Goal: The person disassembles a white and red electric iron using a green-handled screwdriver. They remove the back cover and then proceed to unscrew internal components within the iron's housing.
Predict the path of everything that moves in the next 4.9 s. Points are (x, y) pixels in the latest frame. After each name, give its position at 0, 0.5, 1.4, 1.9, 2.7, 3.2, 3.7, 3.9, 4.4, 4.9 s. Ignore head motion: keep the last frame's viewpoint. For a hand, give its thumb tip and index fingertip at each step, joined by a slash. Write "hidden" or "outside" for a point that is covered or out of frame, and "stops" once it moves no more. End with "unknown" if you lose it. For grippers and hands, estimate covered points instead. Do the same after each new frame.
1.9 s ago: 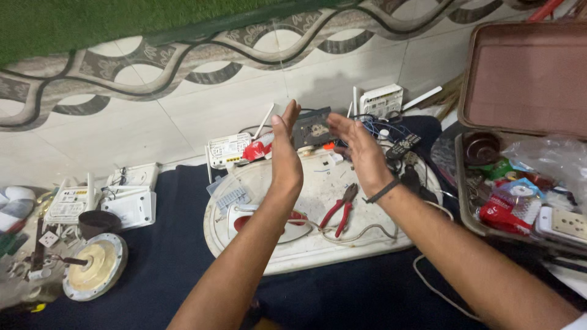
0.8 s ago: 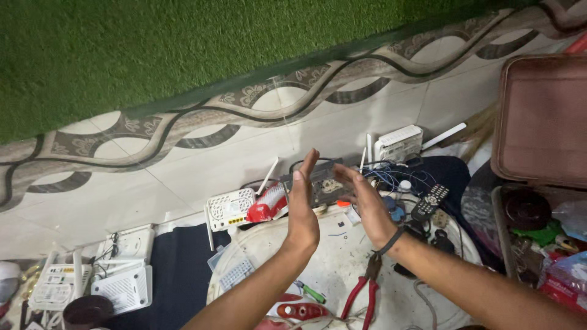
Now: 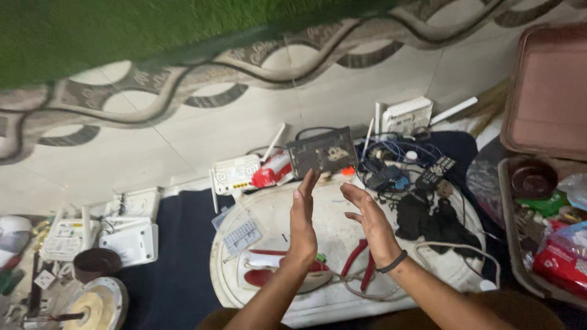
white and red electric iron: (280, 269) (280, 269) (280, 269) (282, 242) (278, 241) (255, 236) (226, 235) (245, 233) (279, 220) (286, 223)
red-handled pliers: (360, 259) (360, 259) (360, 259) (364, 226) (368, 218) (360, 187) stops
left hand: (295, 192)/(310, 172) (307, 197)/(321, 183) (340, 221)/(344, 207) (327, 267)/(330, 242) (320, 251)/(327, 236) (297, 234)/(299, 224) (268, 236)/(270, 224) (285, 236)/(289, 223) (317, 226)/(319, 215) (327, 228)/(320, 218)
right hand: (370, 197)/(348, 187) (366, 207)/(347, 198) (355, 213)/(349, 200) (360, 240)/(353, 233) (366, 223)/(364, 216) (314, 228)/(313, 217) (274, 236)/(270, 219) (288, 239)/(286, 219) (318, 235)/(316, 212) (327, 234)/(323, 219)

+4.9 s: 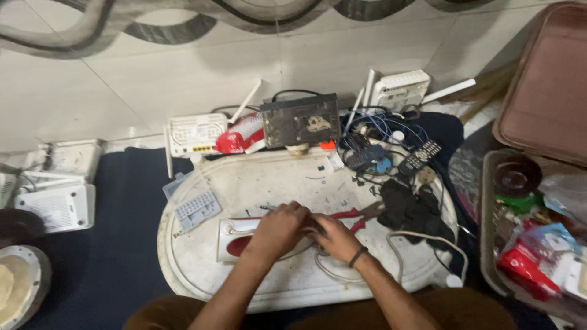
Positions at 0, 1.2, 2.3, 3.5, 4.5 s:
white and red electric iron: (260, 235) (276, 226) (294, 222) (274, 219) (300, 223)
left hand: (310, 231)/(303, 218) (306, 214)/(303, 212) (296, 221)/(289, 210) (289, 210)/(282, 201) (313, 213)/(307, 206)
right hand: (310, 233)/(306, 216) (325, 220)/(314, 201) (332, 220)/(321, 193) (296, 213)/(292, 198) (318, 216)/(314, 202)

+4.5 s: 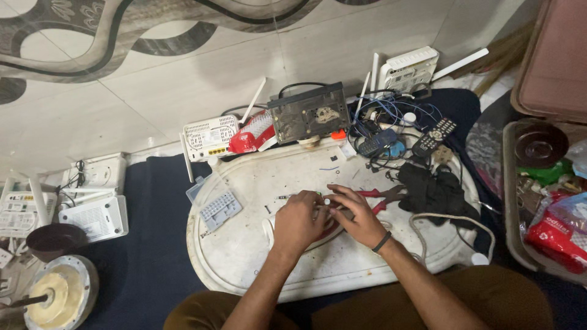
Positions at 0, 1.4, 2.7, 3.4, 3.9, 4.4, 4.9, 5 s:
white and red electric iron: (312, 221) (311, 222) (312, 227) (312, 227) (315, 219) (315, 199) (321, 197) (323, 195)
left hand: (325, 210)/(318, 203) (325, 211)/(320, 205) (313, 196)/(315, 196) (315, 227)/(311, 221) (311, 205)/(319, 204) (304, 190)/(312, 171) (316, 192)/(318, 171) (323, 205)/(317, 170)
right hand: (330, 212)/(326, 198) (334, 211)/(327, 199) (331, 211)/(326, 198) (338, 205)/(335, 189) (344, 196)/(349, 170) (337, 243)/(333, 183) (334, 230)/(336, 186) (336, 227)/(339, 182)

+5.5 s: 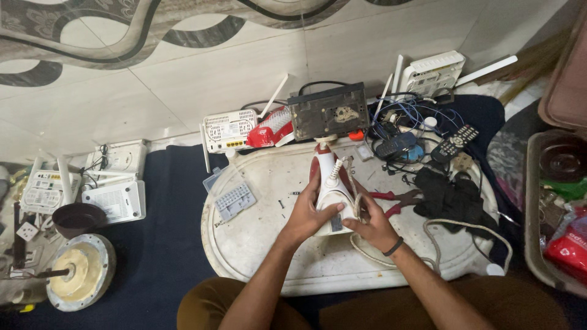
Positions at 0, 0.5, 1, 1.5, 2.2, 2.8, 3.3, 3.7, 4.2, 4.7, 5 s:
white and red electric iron: (333, 191) (323, 187) (313, 182) (290, 165) (305, 175) (314, 181) (323, 187) (330, 190) (350, 196) (347, 194) (345, 193)
green-handled screwdriver: hidden hidden hidden hidden hidden (324, 225) (371, 215) (381, 203) (390, 207) (385, 219) (379, 223)
left hand: (344, 207)/(325, 164) (334, 196)/(311, 162) (322, 188)/(295, 157) (304, 179)/(272, 148) (311, 180)/(284, 148) (319, 185)/(294, 151) (326, 187)/(305, 156) (337, 195)/(316, 163) (353, 194)/(338, 163) (349, 189)/(334, 165) (346, 184)/(330, 160)
right hand: (345, 222)/(353, 183) (354, 206)/(354, 180) (370, 189)/(367, 181) (343, 224)/(344, 217) (329, 216)/(325, 207) (328, 230)/(323, 218) (370, 214)/(370, 210) (400, 205)/(395, 194) (392, 216)/(398, 201) (378, 231)/(390, 215) (372, 240)/(385, 220)

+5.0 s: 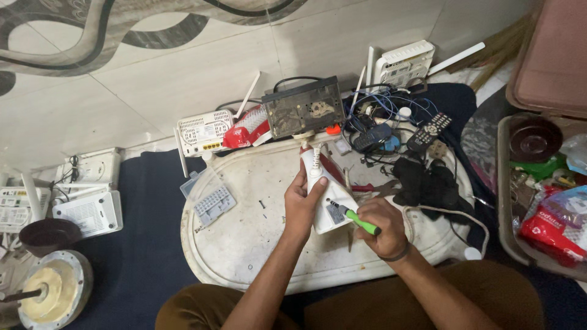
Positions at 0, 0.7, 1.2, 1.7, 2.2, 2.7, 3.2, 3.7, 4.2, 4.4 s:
green-handled screwdriver: (355, 218) (349, 224) (340, 223) (335, 219) (328, 220) stops
right hand: (352, 235)/(364, 214) (339, 238)/(356, 224) (331, 240)/(338, 220) (336, 234)/(331, 230) (322, 248)/(324, 236) (326, 242)/(328, 235) (326, 250)/(325, 242) (324, 242)/(331, 239) (332, 240)/(329, 236) (326, 247)/(327, 239)

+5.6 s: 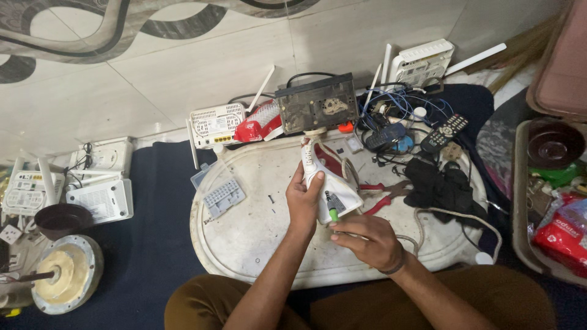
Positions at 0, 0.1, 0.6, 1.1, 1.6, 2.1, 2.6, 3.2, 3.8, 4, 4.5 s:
right hand: (338, 238)/(337, 236) (340, 237)/(333, 237) (339, 243)/(335, 238) (340, 240)/(340, 242) (338, 239)/(340, 235) (342, 236)/(344, 233) (336, 245)/(350, 237) (344, 236)/(338, 235) (344, 236)/(344, 236) stops

